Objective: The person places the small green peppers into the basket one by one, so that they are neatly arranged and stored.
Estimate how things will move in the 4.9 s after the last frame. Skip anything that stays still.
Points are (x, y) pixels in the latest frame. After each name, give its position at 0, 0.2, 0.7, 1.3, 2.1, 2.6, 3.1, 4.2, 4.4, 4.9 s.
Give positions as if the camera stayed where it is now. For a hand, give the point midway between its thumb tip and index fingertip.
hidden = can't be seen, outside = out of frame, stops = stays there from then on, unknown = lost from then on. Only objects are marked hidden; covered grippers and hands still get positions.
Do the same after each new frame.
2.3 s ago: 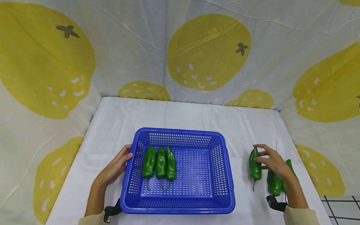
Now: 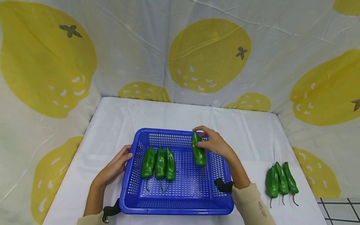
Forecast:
small green pepper: (198, 150) (195, 153) (191, 158) (184, 162) (179, 165) stops
right hand: (190, 138) (187, 142) (182, 147) (175, 152) (173, 153) (181, 150) (198, 142) (243, 148) (251, 150) (266, 157)

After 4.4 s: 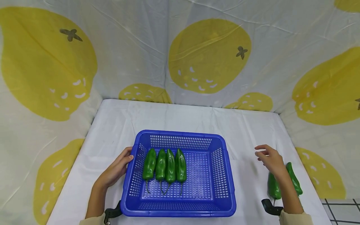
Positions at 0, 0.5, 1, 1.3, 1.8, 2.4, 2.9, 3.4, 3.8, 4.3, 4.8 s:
small green pepper: (273, 184) (273, 184) (273, 184) (273, 184) (273, 183) (272, 182) (272, 177) (265, 167) (255, 159) (245, 153) (236, 149)
right hand: (253, 150) (269, 157) (271, 163) (272, 165) (271, 168) (269, 166) (269, 162) (260, 153) (251, 144) (242, 136) (232, 131)

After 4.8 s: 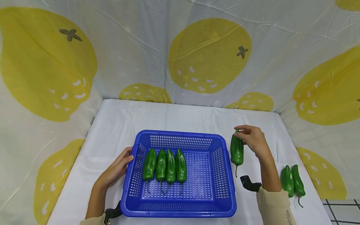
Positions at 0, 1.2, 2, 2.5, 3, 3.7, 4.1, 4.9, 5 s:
small green pepper: (237, 149) (208, 154) (199, 163) (194, 165) (192, 169) stops
right hand: (233, 131) (200, 138) (189, 148) (184, 152) (183, 155) (185, 153) (195, 145) (252, 146) (265, 152)

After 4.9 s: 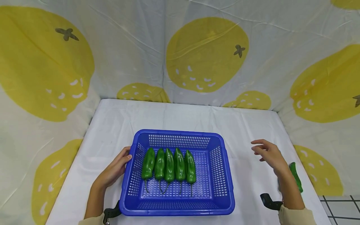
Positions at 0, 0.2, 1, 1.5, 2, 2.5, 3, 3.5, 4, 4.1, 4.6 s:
small green pepper: (284, 179) (284, 179) (284, 179) (284, 178) (280, 178) (277, 177) (276, 174) (270, 166) (250, 158) (246, 156) (221, 155)
right hand: (249, 145) (262, 150) (285, 164) (278, 166) (276, 167) (276, 169) (275, 166) (267, 156) (246, 147) (241, 145) (214, 145)

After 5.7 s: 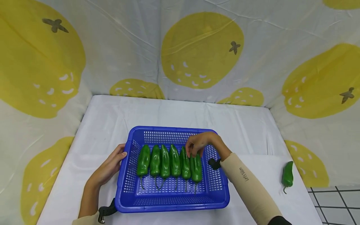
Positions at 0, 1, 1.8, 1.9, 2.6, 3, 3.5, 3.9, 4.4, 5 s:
small green pepper: (287, 174) (287, 174) (287, 174) (287, 174) (287, 174) (287, 174) (286, 169) (280, 171) (267, 167) (246, 152)
right hand: (188, 157) (186, 154) (219, 138) (230, 139) (286, 160) (292, 161) (288, 168) (281, 170) (272, 167) (251, 149)

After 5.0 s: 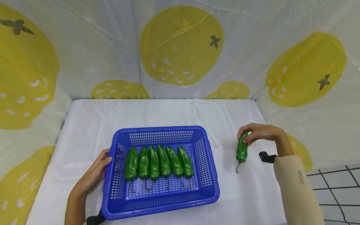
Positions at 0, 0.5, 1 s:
small green pepper: (242, 148) (222, 140) hidden
right hand: (239, 142) (217, 134) unknown

